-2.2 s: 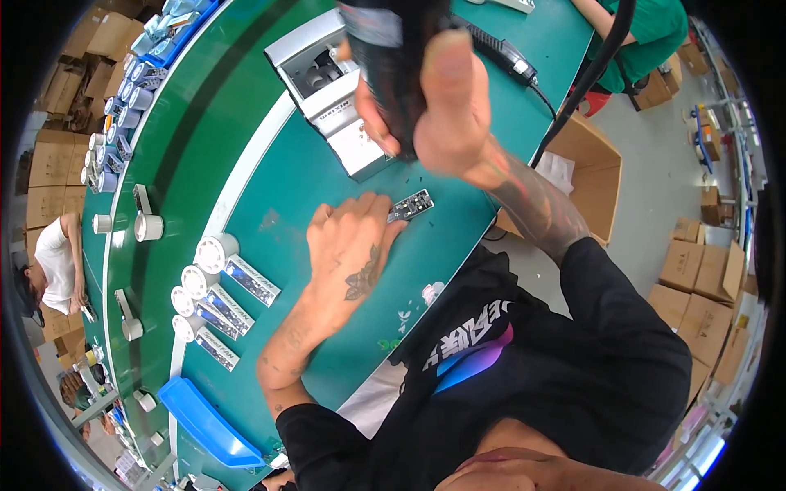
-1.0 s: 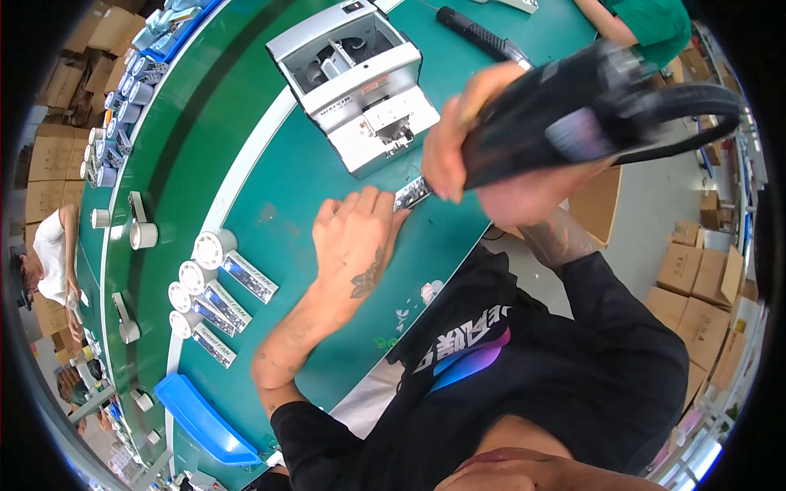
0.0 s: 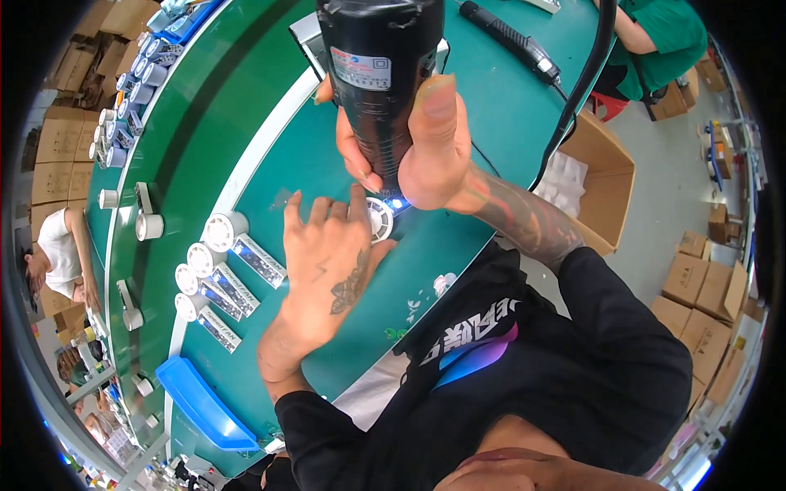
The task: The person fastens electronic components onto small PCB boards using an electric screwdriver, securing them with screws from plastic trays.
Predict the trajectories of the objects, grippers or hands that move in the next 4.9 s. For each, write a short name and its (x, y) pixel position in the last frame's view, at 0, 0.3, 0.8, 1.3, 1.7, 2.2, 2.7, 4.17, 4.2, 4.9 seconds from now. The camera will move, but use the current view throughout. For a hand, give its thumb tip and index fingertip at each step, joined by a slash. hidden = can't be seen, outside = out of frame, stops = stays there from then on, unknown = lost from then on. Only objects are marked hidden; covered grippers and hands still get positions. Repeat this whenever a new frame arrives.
black electric screwdriver: (378, 80) (381, 78) (362, 91) (421, 31) (437, 81) (418, 97) (407, 111) (544, 115) (554, 114) outside
white handheld fan with exposed circuit board: (391, 211) (388, 208) (401, 210) (395, 209) (391, 217) (383, 224) (376, 232) (159, 164) stops
white handheld fan with exposed circuit board: (241, 245) (241, 245) (241, 245) (241, 245) (241, 245) (241, 245) (241, 245) (241, 245) (241, 245) (409, 215)
left hand: (382, 242)/(356, 194) (381, 242)/(356, 198) (383, 242)/(362, 204) (384, 241)/(358, 198) (383, 241)/(362, 204) (384, 242)/(360, 205) (385, 242)/(361, 214) (197, 192)/(179, 166) (204, 211)/(193, 176) (366, 244)/(338, 217)
right hand: (468, 85)/(314, 97) (460, 100)/(319, 102) (443, 126)/(337, 119) (517, 2)/(364, 17) (539, 82)/(357, 91) (508, 115)/(347, 114) (477, 133)/(339, 132) (572, 76)/(512, 70) (577, 75)/(518, 69) (404, 9)/(384, 25)

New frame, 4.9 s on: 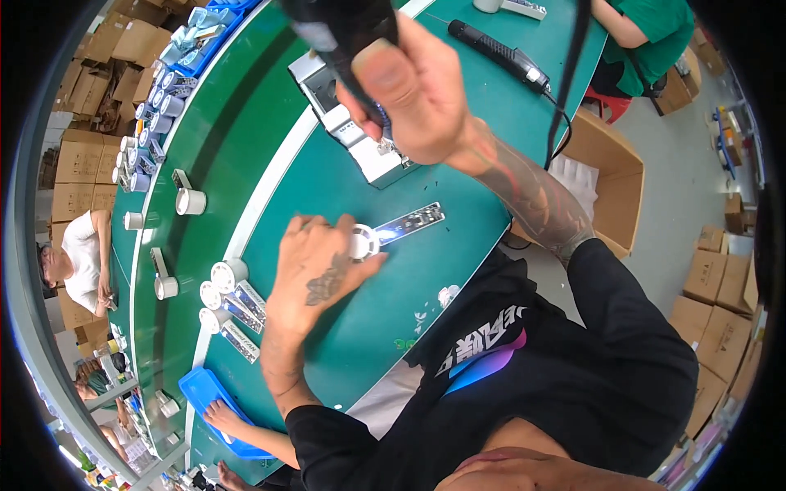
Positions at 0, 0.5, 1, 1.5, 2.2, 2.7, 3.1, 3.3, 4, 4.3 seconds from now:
black electric screwdriver: (350, 43) (461, 97) (467, 112) (477, 69) (427, 97) (476, 126) (421, 53) (395, 70) (384, 87) (335, 124)
white handheld fan with exposed circuit board: (383, 234) (394, 229) (395, 229) (387, 220) (389, 220) (390, 218) (393, 224) stops
left hand: (372, 261)/(347, 237) (406, 235)/(401, 209) (408, 238)/(402, 214) (394, 236)/(391, 211) (393, 233)/(391, 206) (394, 232)/(390, 206) (412, 239)/(398, 201) (390, 253)/(368, 206) (389, 256)/(367, 209) (388, 254)/(368, 213)
right hand: (349, 71)/(350, 75) (485, 113)/(413, 107) (502, 158)/(410, 120) (544, 69)/(394, 54) (462, 108)/(391, 105) (523, 169)/(417, 126) (454, 66)/(367, 42) (470, 100)/(351, 66) (441, 77)/(340, 78) (365, 129)/(305, 136)

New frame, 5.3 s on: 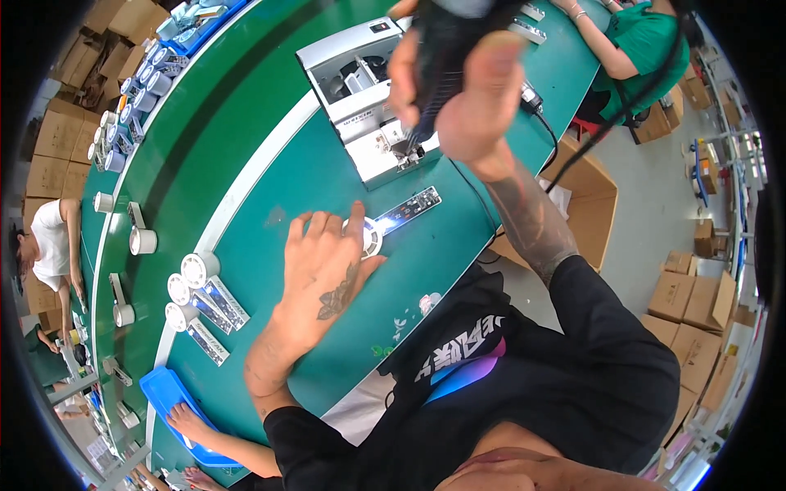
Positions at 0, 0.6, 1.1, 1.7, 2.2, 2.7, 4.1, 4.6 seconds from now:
black electric screwdriver: (452, 49) (391, 125) (404, 147) (410, 157) (447, 214) (533, 196) (439, 53) (483, 113)
white handheld fan with exposed circuit board: (381, 228) (354, 240) (350, 247) (347, 250) (321, 268) (164, 185) (152, 219) (152, 219)
white handheld fan with exposed circuit board: (212, 286) (212, 286) (212, 286) (212, 286) (212, 286) (212, 286) (371, 239) (377, 236)
left hand: (375, 260)/(359, 207) (374, 260)/(357, 208) (374, 261)/(357, 208) (377, 260)/(358, 218) (361, 264)/(351, 241) (180, 172)/(164, 190) (382, 236)/(354, 232) (394, 246)/(378, 235)
right hand: (560, 163)/(428, 39) (456, 145)/(339, 133) (470, 192)/(341, 154) (472, 201)/(342, 163) (435, 262)/(387, 217) (598, 193)/(498, 171) (521, 70)/(385, 54) (552, 127)/(424, 105)

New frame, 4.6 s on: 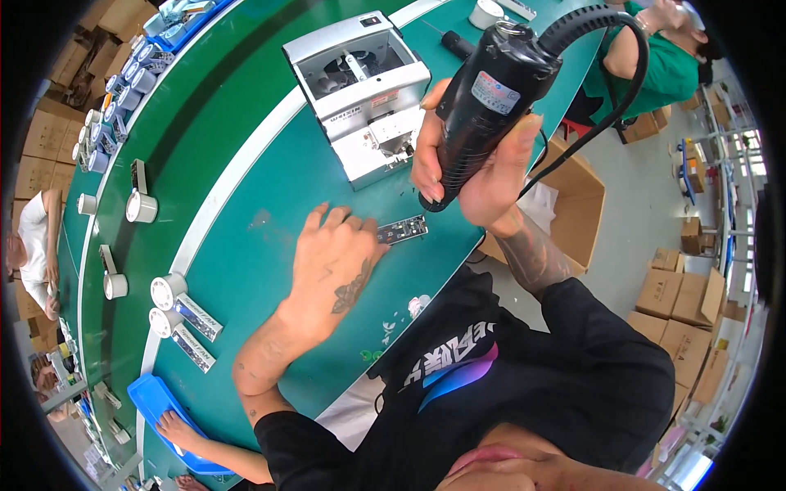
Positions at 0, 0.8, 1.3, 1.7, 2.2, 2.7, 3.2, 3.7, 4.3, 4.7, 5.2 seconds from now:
black electric screwdriver: (481, 110) (505, 144) (420, 24) (493, 63) (552, 5) (427, 50) (465, 111) (493, 118) (524, 138) (410, 45) (376, 103)
left hand: (383, 248)/(366, 237) (381, 250)/(364, 251) (372, 241)/(357, 240) (374, 242)/(356, 239) (371, 242)/(354, 239) (375, 241)/(357, 237) (373, 240)/(357, 239) (374, 241)/(356, 241) (375, 240)/(359, 239) (374, 251)/(354, 210) (353, 268)/(334, 232)
right hand: (556, 127)/(417, 102) (559, 185)/(431, 147) (484, 41)/(374, 28) (586, 94)/(407, 50) (624, 50)/outside (516, 43)/(372, 37) (539, 130)/(407, 101) (561, 147)/(426, 105) (584, 159)/(432, 130) (489, 41)/(352, 42) (464, 117)/(312, 116)

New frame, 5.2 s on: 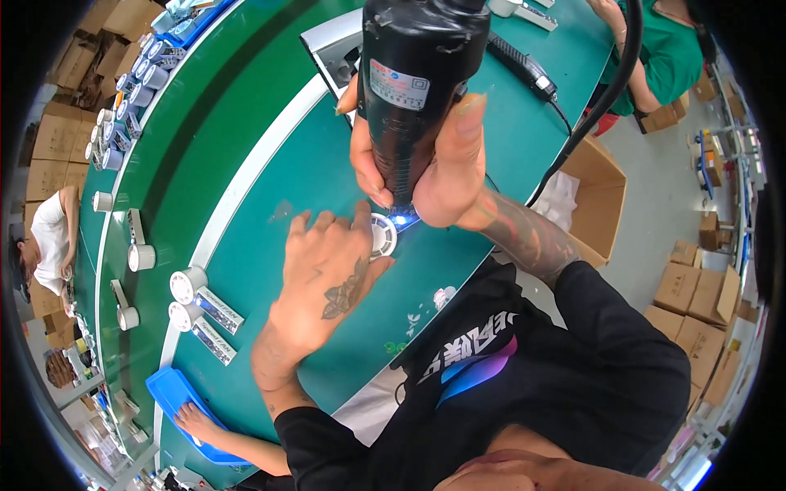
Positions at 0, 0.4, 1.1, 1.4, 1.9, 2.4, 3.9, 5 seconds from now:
black electric screwdriver: (408, 92) (377, 110) (465, 37) (491, 70) (443, 135) (489, 249) (599, 123) (500, 88)
white handheld fan with exposed circuit board: (393, 228) (390, 231) (398, 226) (396, 228) (390, 237) (355, 249) (169, 190) (169, 190)
white handheld fan with exposed circuit board: (203, 298) (203, 298) (203, 298) (203, 298) (203, 298) (203, 298) (340, 228) (387, 223)
left hand: (378, 259)/(359, 222) (381, 260)/(361, 230) (386, 268)/(366, 221) (386, 266)/(369, 220) (382, 265)/(367, 220) (393, 262)/(388, 216) (333, 221)/(311, 221) (394, 237)/(389, 219)
right hand: (504, 109)/(337, 105) (449, 147)/(318, 117) (570, 27)/(409, 7) (593, 89)/(398, 67) (527, 166)/(358, 149) (394, 254)/(386, 223) (654, 146)/(533, 96) (536, 106)/(436, 83)

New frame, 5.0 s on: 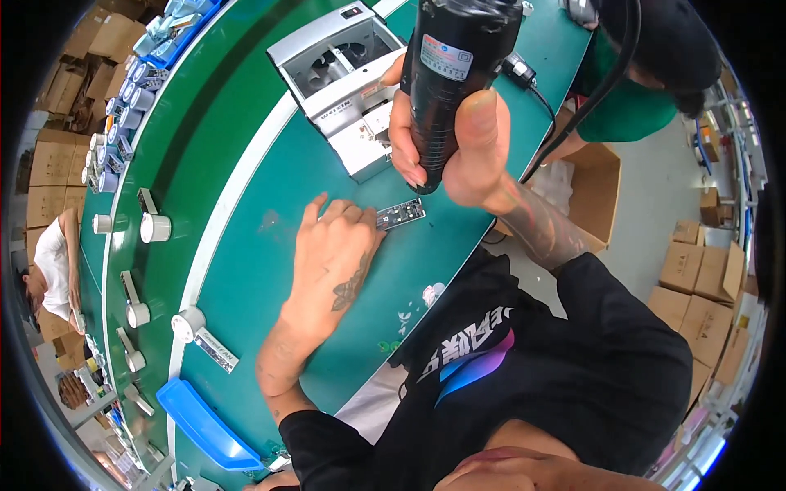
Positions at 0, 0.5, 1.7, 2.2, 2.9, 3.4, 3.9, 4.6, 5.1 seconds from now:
black electric screwdriver: (448, 80) (475, 95) (444, 107) (459, 100) (453, 32) (472, 87) (490, 96) (509, 152) (381, 44)
white handheld fan with exposed circuit board: (365, 225) (366, 219) (362, 224) (359, 223) (357, 221) (360, 219) (362, 222) (360, 219) (381, 227)
left hand: (377, 238)/(371, 220) (380, 234)/(380, 209) (373, 237)/(384, 204) (374, 236)/(386, 202) (371, 235)/(383, 198) (373, 233)/(384, 195) (374, 234)/(384, 196) (375, 233)/(385, 195) (392, 248)/(368, 195)
right hand: (484, 93)/(388, 84) (527, 124)/(400, 86) (480, 164)/(372, 118) (505, 156)/(382, 110) (524, 29)/(378, 8) (519, 93)/(393, 68) (549, 120)/(412, 82) (535, 205)/(415, 139) (405, 37)/(334, 32)

